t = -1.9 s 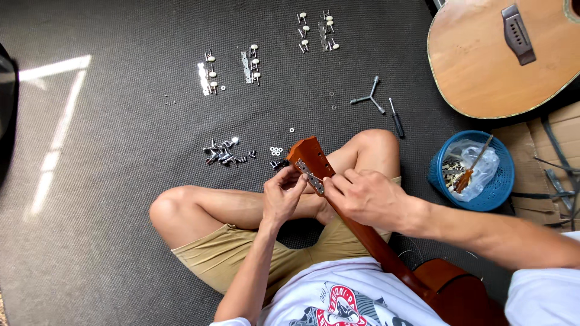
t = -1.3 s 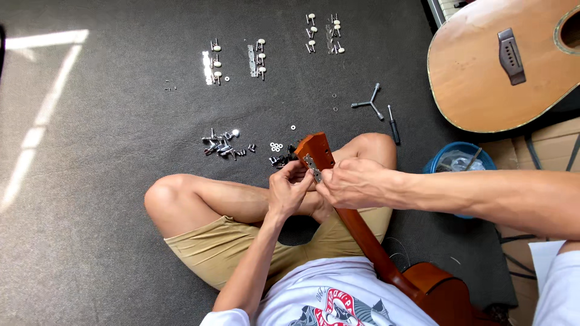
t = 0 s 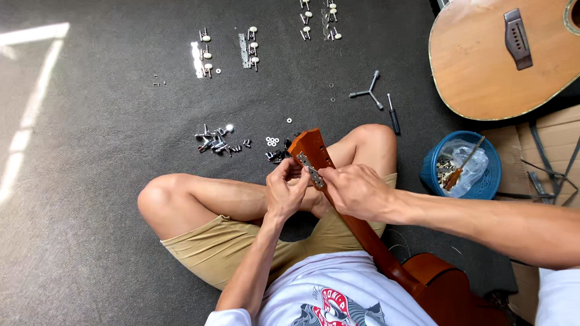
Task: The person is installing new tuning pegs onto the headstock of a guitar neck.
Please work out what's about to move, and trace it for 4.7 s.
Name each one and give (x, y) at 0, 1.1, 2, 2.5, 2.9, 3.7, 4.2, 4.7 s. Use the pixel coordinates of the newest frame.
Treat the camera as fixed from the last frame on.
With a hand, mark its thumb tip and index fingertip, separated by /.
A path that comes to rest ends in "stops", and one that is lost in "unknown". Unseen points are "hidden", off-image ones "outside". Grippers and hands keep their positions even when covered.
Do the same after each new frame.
reddish-brown guitar: (381, 254) (379, 254) (376, 252) (365, 243) (355, 235) (341, 217) stops
left hand: (307, 168)/(305, 165) (305, 170)/(302, 168) (305, 170)/(301, 170) (305, 168)/(304, 163) (310, 165)/(304, 165) (280, 153)/(282, 162) (265, 134)/(271, 137) (270, 134)/(275, 138)
right hand: (327, 183)/(326, 181) (333, 182)/(330, 175) (325, 181)/(337, 181) (370, 132)/(358, 132) (356, 133)/(349, 135) (318, 86)/(321, 93) (308, 35)/(310, 30) (313, 39)/(315, 41)

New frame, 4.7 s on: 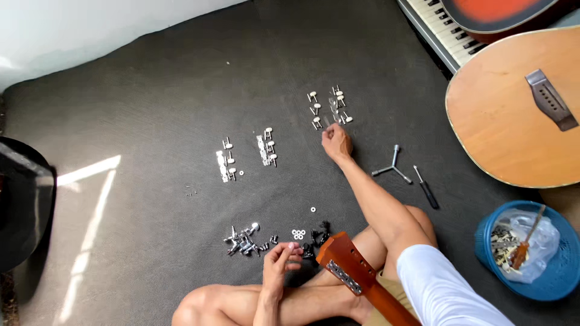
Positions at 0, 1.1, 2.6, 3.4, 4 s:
reddish-brown guitar: (391, 310) (391, 310) outside (405, 316) (405, 316)
tuning key with cream button: (317, 120) (317, 120) (336, 284) (336, 287) (333, 287)
left hand: (293, 245)/(299, 246) (296, 249)/(301, 250) (315, 296)/(307, 280) (343, 298)/(338, 294) (337, 297)/(333, 296)
right hand: (325, 133)/(327, 134) (327, 139)/(327, 135) (348, 279)/(345, 281) (349, 290)/(350, 292) (348, 289)/(344, 282)

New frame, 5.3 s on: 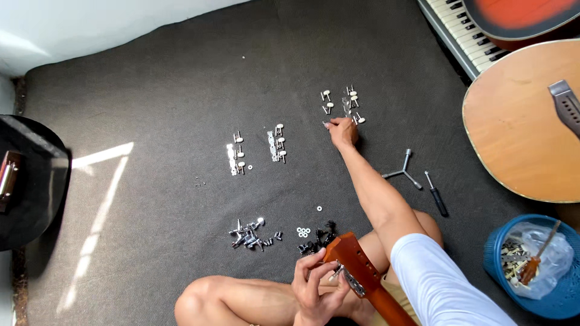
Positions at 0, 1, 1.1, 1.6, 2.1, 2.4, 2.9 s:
reddish-brown guitar: (394, 312) outside outside outside outside outside outside
tuning key with cream button: (335, 273) (333, 271) (334, 277) (341, 288) (339, 290) (340, 291) (337, 281)
small metal tuner post: (325, 124) (335, 185) (344, 197) (349, 199) (348, 199) (345, 199) hidden
left hand: (343, 270)/(333, 264) (342, 270)/(331, 260) (345, 276)/(331, 265) (347, 280)/(340, 276) (346, 282)/(339, 278) (345, 282)/(340, 278) (345, 277)/(321, 262)
right hand: (326, 124)/(331, 121) (337, 183)/(339, 186) (345, 195)/(350, 198) (349, 198)/(356, 194) (358, 193)/(356, 192) (344, 198)/(346, 197) (342, 241)/(337, 235)

